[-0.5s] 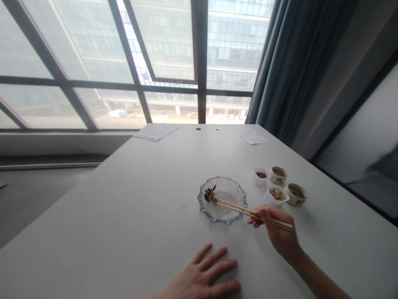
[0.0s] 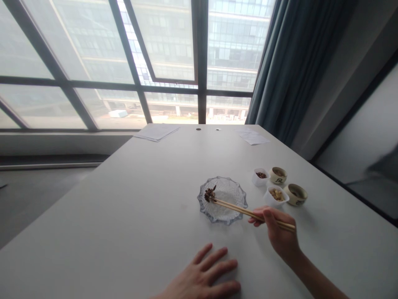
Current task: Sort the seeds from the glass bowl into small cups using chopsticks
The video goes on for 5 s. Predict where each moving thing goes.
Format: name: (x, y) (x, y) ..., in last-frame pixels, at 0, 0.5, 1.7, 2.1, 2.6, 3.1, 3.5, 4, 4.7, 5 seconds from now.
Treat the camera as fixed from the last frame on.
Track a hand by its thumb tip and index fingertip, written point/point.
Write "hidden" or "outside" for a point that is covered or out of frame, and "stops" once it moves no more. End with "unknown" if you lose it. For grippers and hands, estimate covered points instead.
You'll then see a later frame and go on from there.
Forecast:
pair of wooden chopsticks: (254, 214) (304, 191) (249, 210) (253, 207) (250, 209) (266, 201) (303, 189) (271, 199) (251, 203) (249, 204)
small brown seed: (214, 200) (261, 165) hidden hidden hidden hidden hidden hidden hidden hidden
small brown seed: hidden hidden hidden hidden hidden (225, 183) (263, 168) hidden hidden hidden
right hand: (263, 209)/(253, 215) (318, 185)/(302, 190) (258, 204)/(249, 209) (265, 198)/(255, 206) (259, 203)/(250, 208) (282, 193)/(270, 199) (321, 181)/(305, 187) (283, 195)/(272, 197) (254, 201)/(248, 203) (251, 203)/(245, 208)

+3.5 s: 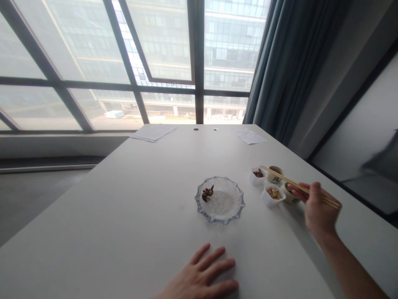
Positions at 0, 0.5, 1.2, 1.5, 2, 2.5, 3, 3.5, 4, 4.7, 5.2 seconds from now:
pair of wooden chopsticks: (299, 187) (267, 198) (248, 202) (246, 203) (249, 203) (255, 200) (297, 187) (271, 196) (247, 204) (247, 203) (256, 200)
small brown seed: hidden hidden (215, 189) (215, 189) (216, 191) (219, 186) (260, 167) hidden hidden hidden hidden
right hand: (316, 179)/(300, 185) (279, 193)/(268, 196) (250, 200)/(245, 202) (248, 202)/(242, 207) (253, 199)/(247, 202) (263, 194)/(256, 199) (308, 180)/(297, 185) (282, 190)/(271, 194) (253, 198)/(247, 204) (254, 197)/(248, 203) (266, 191)/(258, 199)

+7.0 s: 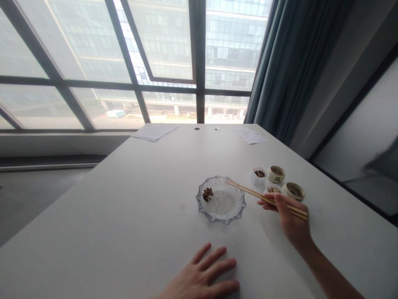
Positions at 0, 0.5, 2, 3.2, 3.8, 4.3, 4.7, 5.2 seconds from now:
pair of wooden chopsticks: (266, 199) (245, 206) (257, 205) (301, 187) (298, 187) (246, 211) (243, 211) (267, 197)
small brown seed: hidden hidden hidden (206, 199) (206, 199) (206, 199) (207, 200) (225, 179)
right hand: (275, 194)/(266, 196) (250, 201)/(243, 204) (266, 200)/(258, 203) (309, 180)/(300, 184) (308, 182)/(297, 185) (254, 205)/(246, 210) (251, 205)/(241, 210) (278, 189)/(267, 194)

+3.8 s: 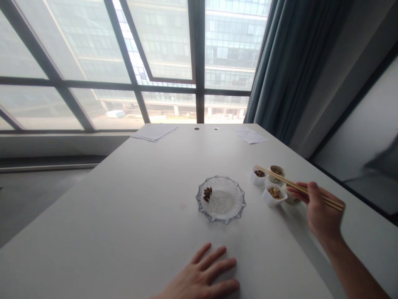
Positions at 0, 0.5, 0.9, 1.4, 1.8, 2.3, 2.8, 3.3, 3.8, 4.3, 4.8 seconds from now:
pair of wooden chopsticks: (298, 187) (246, 210) (243, 211) (267, 197) (299, 185) (297, 186) (246, 209) (243, 208) (261, 198) (303, 186) (304, 187)
small brown seed: (206, 199) (206, 199) (206, 199) (224, 179) (259, 166) hidden hidden hidden hidden hidden hidden
small brown seed: hidden hidden hidden hidden hidden hidden hidden (207, 195) (220, 182) (259, 165) hidden
right hand: (307, 181)/(297, 184) (254, 205)/(246, 210) (251, 205)/(241, 209) (278, 189)/(266, 193) (312, 179)/(299, 184) (313, 180)/(297, 185) (254, 206)/(245, 209) (249, 205)/(241, 207) (273, 191)/(263, 195) (317, 179)/(302, 184) (317, 180)/(301, 185)

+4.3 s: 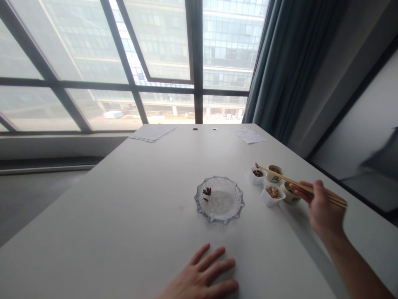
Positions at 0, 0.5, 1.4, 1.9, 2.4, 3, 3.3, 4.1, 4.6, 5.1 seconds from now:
pair of wooden chopsticks: (300, 185) (301, 186) (243, 210) (300, 185) (304, 185) (246, 207) (241, 207) (259, 199) (301, 188) (282, 194)
small brown seed: (205, 199) (205, 199) (206, 199) (254, 164) hidden hidden hidden hidden hidden hidden
right hand: (314, 178)/(300, 184) (314, 179)/(299, 184) (251, 204)/(242, 209) (315, 178)/(300, 183) (316, 177)/(304, 183) (253, 205)/(244, 208) (246, 205)/(238, 208) (271, 193)/(261, 197) (317, 179)/(302, 185) (295, 186)/(281, 190)

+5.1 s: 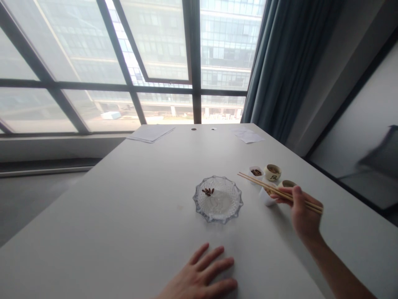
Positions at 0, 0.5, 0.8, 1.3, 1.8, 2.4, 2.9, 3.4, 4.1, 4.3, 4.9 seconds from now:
pair of wooden chopsticks: (280, 193) (247, 203) (245, 204) (244, 204) (296, 186) (288, 188) (243, 204) (251, 200) (299, 187) (300, 187) (246, 205)
small brown seed: hidden hidden hidden (212, 190) (256, 164) hidden hidden hidden hidden hidden hidden
small brown seed: hidden hidden hidden hidden hidden hidden hidden (215, 185) (262, 168) hidden hidden
right hand: (293, 185)/(279, 189) (253, 201)/(245, 204) (249, 201)/(242, 205) (249, 202)/(241, 205) (304, 178)/(293, 183) (296, 182)/(285, 185) (248, 201)/(240, 204) (259, 194)/(250, 198) (306, 178)/(296, 184) (306, 178)/(296, 183) (252, 202)/(244, 206)

